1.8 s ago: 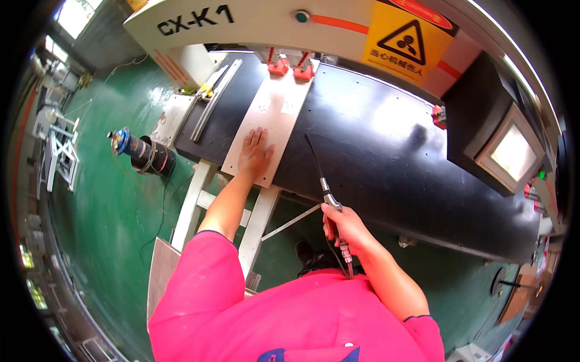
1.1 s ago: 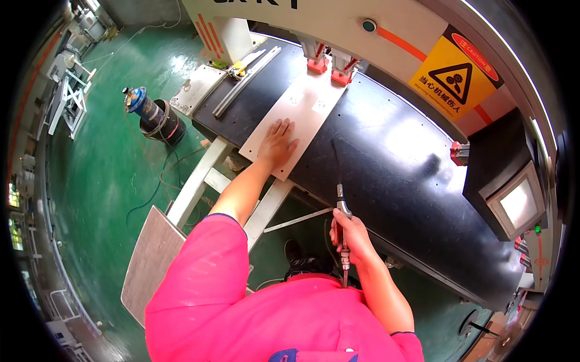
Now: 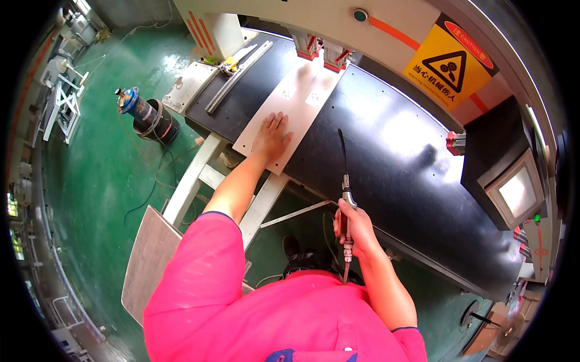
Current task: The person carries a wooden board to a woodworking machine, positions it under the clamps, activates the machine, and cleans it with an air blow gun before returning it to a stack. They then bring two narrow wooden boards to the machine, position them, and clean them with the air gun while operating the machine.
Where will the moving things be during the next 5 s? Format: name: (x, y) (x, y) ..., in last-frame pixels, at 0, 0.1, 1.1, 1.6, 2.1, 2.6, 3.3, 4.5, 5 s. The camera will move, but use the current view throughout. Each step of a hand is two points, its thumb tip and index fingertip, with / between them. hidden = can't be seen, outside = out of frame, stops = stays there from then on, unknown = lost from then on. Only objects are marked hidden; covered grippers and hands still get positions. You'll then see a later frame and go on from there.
narrow light wooden board: hidden hidden (317, 137) (321, 139) (324, 145) (327, 146) (322, 153) (294, 108) (302, 111)
narrow light wooden board: hidden hidden (343, 138) (346, 139) (346, 131) (342, 128) (315, 127) (272, 99) (278, 100)
air blow gun: (347, 195) (346, 198) (397, 245) (391, 165) (366, 132) (370, 190) (375, 159) (332, 134) (331, 133)
right hand: (343, 200)/(338, 216) (342, 201)/(337, 217) (395, 247)/(393, 260) (381, 166)/(382, 169) (359, 135)/(357, 133) (361, 194)/(358, 197) (367, 159)/(363, 159) (323, 139)/(320, 143) (323, 138)/(318, 143)

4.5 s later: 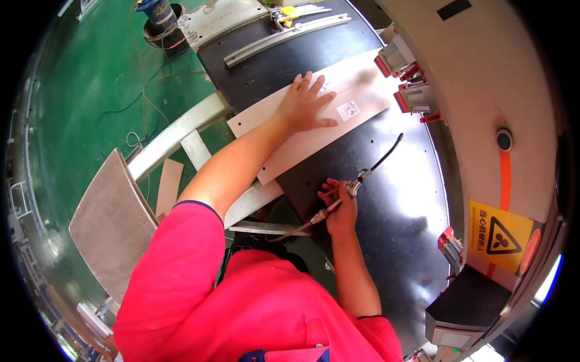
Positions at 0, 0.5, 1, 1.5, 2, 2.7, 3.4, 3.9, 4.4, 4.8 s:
narrow light wooden board: (333, 125) (341, 135) (343, 137) (342, 132) (344, 132) (343, 131) (338, 129) (329, 132) (343, 135) (349, 138)
narrow light wooden board: (314, 97) (322, 103) (324, 108) (320, 102) (323, 103) (319, 102) (310, 102) (310, 107) (321, 108) (329, 111)
air blow gun: (356, 183) (357, 181) (373, 159) (373, 154) (373, 154) (373, 154) (371, 186) (371, 214) (381, 270) (374, 284)
left hand: (335, 123)/(333, 93) (344, 132)/(342, 104) (346, 131)/(341, 106) (345, 123)/(342, 99) (346, 120)/(342, 98) (345, 118)/(342, 97) (339, 124)/(337, 107) (338, 123)/(340, 107) (341, 124)/(343, 109) (352, 120)/(354, 103)
right hand: (345, 182)/(337, 182) (344, 181)/(336, 181) (366, 156)/(358, 151) (366, 151)/(358, 152) (365, 151)/(358, 152) (366, 150)/(357, 150) (362, 184)/(354, 182) (357, 212)/(349, 211) (370, 265)/(367, 261) (364, 280)/(361, 276)

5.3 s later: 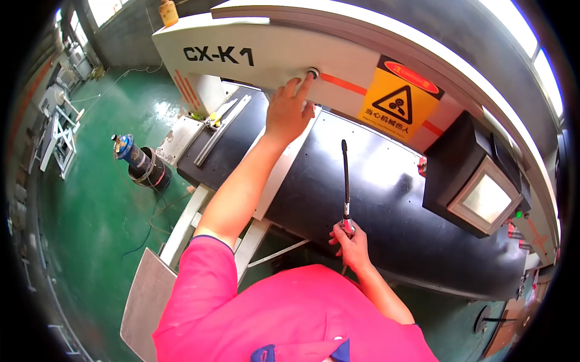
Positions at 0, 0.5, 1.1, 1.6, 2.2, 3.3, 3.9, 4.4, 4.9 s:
narrow light wooden board: (283, 165) (283, 165) (281, 166) (275, 165) (271, 164) (271, 163) (275, 161) (279, 160) (282, 160)
narrow light wooden board: (256, 147) (256, 147) (259, 157) (253, 159) (248, 159) (248, 158) (252, 155) (256, 154) (260, 152)
air blow gun: (347, 224) (358, 227) (356, 215) (341, 220) (318, 205) (311, 211) (321, 210) (333, 199) (339, 204)
left hand: (310, 105)/(311, 76) (305, 100)/(308, 75) (269, 197)/(249, 177) (270, 201)/(245, 181) (269, 199)/(244, 182) (272, 195)/(248, 182) (274, 193)/(249, 181) unknown
right hand: (336, 227)/(336, 228) (349, 229)/(347, 233) (353, 217)/(347, 228) (339, 222)/(335, 233) (315, 208)/(319, 223) (312, 214)/(311, 231) (320, 213)/(318, 229) (332, 202)/(329, 219) (336, 204)/(333, 222)

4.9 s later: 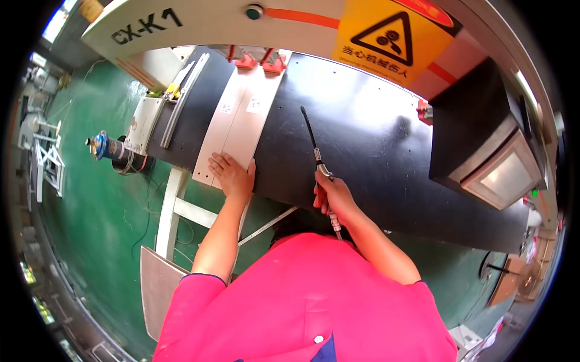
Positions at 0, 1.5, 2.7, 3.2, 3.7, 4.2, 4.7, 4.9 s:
narrow light wooden board: (249, 122) (237, 123) (243, 132) (252, 140) (260, 142) stops
narrow light wooden board: (223, 119) (217, 122) (222, 129) (235, 133) (234, 136) (233, 139) (254, 141) (264, 140)
air blow gun: (324, 171) (278, 158) (308, 177) (313, 173) (326, 232) (305, 184) (311, 181) (312, 181)
left hand: (251, 160)/(221, 153) (249, 161)/(219, 153) (258, 168)/(226, 161) (243, 178)/(220, 169) (242, 184)/(219, 174) (243, 189)/(222, 181) (262, 199)/(239, 188) (268, 198)/(244, 185)
right hand: (319, 172)/(318, 194) (276, 160)/(278, 182) (303, 182)/(307, 202) (305, 181)/(310, 201) (321, 238)/(332, 251) (299, 189)/(303, 206) (306, 185)/(308, 202) (307, 185)/(309, 202)

